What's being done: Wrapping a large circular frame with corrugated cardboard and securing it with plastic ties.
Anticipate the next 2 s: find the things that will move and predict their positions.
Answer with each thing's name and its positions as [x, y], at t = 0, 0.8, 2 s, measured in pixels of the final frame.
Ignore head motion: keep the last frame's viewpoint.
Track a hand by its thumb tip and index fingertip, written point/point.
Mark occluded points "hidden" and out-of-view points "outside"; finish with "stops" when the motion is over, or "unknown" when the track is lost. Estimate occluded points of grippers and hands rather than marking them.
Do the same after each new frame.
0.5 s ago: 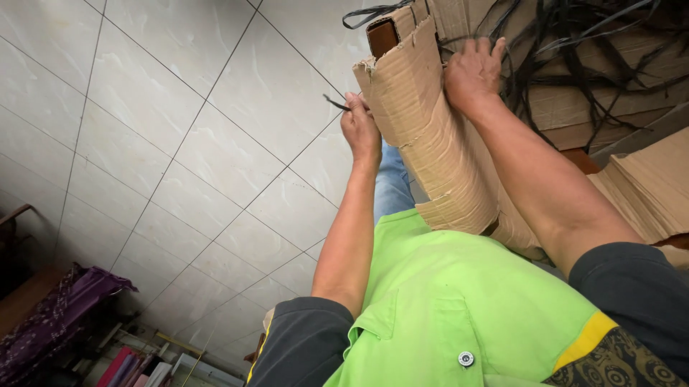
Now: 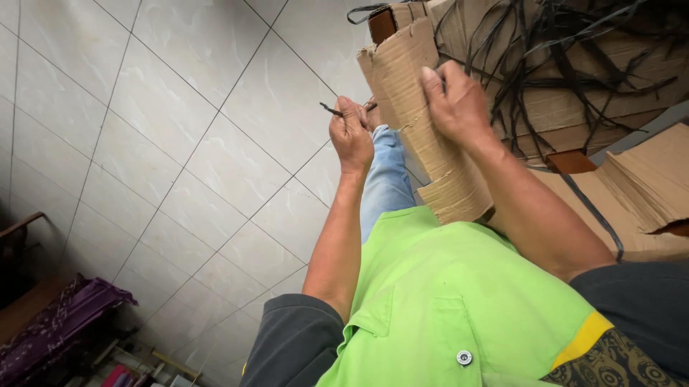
black plastic tie: [340, 113] [414, 77] [412, 87]
corrugated cardboard wrapping piece: [416, 108] [419, 120] [416, 130]
left hand: [341, 98]/[361, 123] [417, 74]/[427, 65] [406, 76]/[400, 93]
right hand: [425, 68]/[436, 86] [417, 103]/[417, 95] [433, 88]/[440, 80]

